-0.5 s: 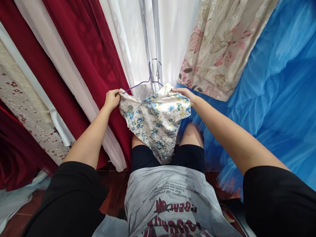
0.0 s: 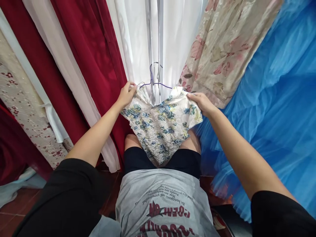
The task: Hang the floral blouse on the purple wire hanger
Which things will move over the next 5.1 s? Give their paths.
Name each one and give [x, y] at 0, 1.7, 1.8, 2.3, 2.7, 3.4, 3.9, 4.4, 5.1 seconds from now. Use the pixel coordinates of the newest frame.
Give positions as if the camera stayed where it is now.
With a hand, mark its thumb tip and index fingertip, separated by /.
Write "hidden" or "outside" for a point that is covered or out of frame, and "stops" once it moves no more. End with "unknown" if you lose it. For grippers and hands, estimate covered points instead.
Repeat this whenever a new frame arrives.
purple wire hanger: [155, 89] [166, 79] [166, 78] [156, 88] stops
right hand: [188, 91]/[188, 97] [193, 87]/[193, 93] [190, 85]/[191, 89] [193, 97]/[193, 97] [154, 132]/[157, 140] [160, 140]/[161, 146] [162, 91]/[161, 92] [160, 108]/[163, 112] [165, 123]/[164, 128]

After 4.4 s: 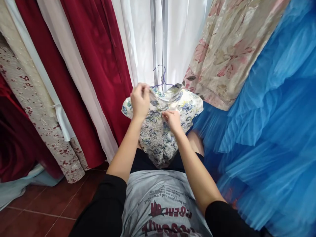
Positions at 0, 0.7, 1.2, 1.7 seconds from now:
white floral blouse: [162, 124] [164, 123] [169, 128] [169, 141]
left hand: [152, 88]/[153, 92] [126, 104]/[127, 104] [145, 119]/[147, 120] [169, 119]/[170, 120]
right hand: [163, 110]/[166, 114] [168, 125]/[167, 130] [181, 123]/[179, 128] [171, 121]/[161, 127]

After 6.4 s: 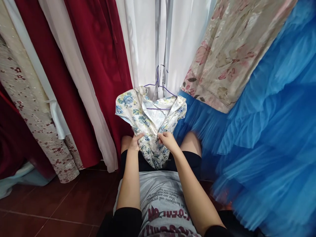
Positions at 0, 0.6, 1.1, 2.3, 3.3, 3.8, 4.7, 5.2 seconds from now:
white floral blouse: [154, 126] [155, 124] [156, 123] [166, 134] [181, 135] [163, 129] [163, 122] [130, 139]
purple wire hanger: [157, 93] [157, 93] [157, 93] [157, 93] [157, 93] [155, 93] [152, 82] [130, 110]
left hand: [145, 131]/[144, 127] [161, 141]/[161, 139] [168, 144]/[166, 146] [143, 124]/[144, 127] [155, 137]/[148, 142] [130, 115]/[130, 118] [140, 89]/[135, 94] [148, 78]/[152, 94]
right hand: [157, 133]/[160, 139] [159, 134]/[160, 139] [160, 91]/[160, 93] [173, 123]/[175, 127] [196, 103]/[197, 105] [179, 96]/[179, 97] [192, 78]/[183, 87] [166, 105]/[166, 108]

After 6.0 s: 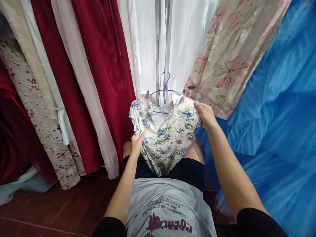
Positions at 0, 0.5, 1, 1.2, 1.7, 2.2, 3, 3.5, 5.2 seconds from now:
white floral blouse: [165, 133] [166, 132] [163, 131] [163, 130] [166, 130] [163, 128] [166, 130] [169, 134] [155, 136]
left hand: [145, 132]/[143, 129] [150, 135]/[146, 129] [154, 141]/[150, 134] [154, 141]/[150, 136] [166, 148]/[168, 145] [168, 150]/[171, 151] [164, 94]/[164, 98] [139, 118]/[142, 123] [138, 110]/[137, 111]
right hand: [194, 102]/[193, 107] [197, 98]/[196, 103] [161, 138]/[161, 146] [164, 138]/[166, 146] [166, 143]/[169, 149] [169, 110]/[174, 108] [168, 109]/[170, 112] [173, 124]/[175, 131] [177, 117]/[172, 115]

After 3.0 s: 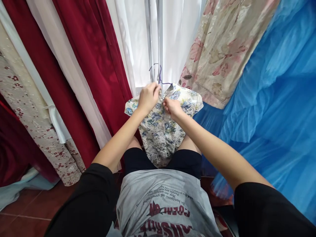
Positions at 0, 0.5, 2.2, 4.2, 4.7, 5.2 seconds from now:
white floral blouse: [162, 122] [166, 126] [152, 129] hidden [152, 119] [153, 127]
purple wire hanger: [161, 84] [161, 84] [161, 92] hidden hidden [151, 90]
left hand: [158, 85]/[159, 89] [135, 112]/[138, 117] [133, 104]/[132, 105] unknown
right hand: [164, 100]/[166, 103] [169, 116]/[171, 122] [173, 108]/[168, 107] [197, 135]/[179, 120] [183, 131]/[177, 133] [161, 133]/[163, 139]

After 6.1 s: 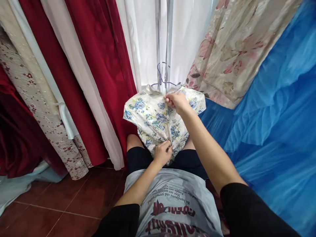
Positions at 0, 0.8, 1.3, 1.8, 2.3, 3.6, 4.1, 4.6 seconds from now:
white floral blouse: [163, 122] [162, 120] [170, 128] [171, 148] [175, 127] [160, 118] [135, 141] [166, 122]
purple wire hanger: [162, 84] [162, 84] [162, 84] [162, 84] [162, 84] [147, 79] [135, 110] [167, 82]
left hand: [172, 147]/[172, 151] [134, 82]/[134, 86] [145, 122]/[145, 125] [174, 125]/[177, 126] [158, 128]/[154, 130] [138, 83]/[133, 91] [158, 81]/[159, 93] unknown
right hand: [165, 97]/[167, 98] [163, 110]/[165, 113] [180, 120]/[181, 125] [171, 139]/[170, 138] [190, 92]/[190, 93] [189, 73]/[183, 83] [179, 105]/[179, 109] [207, 91]/[205, 97]

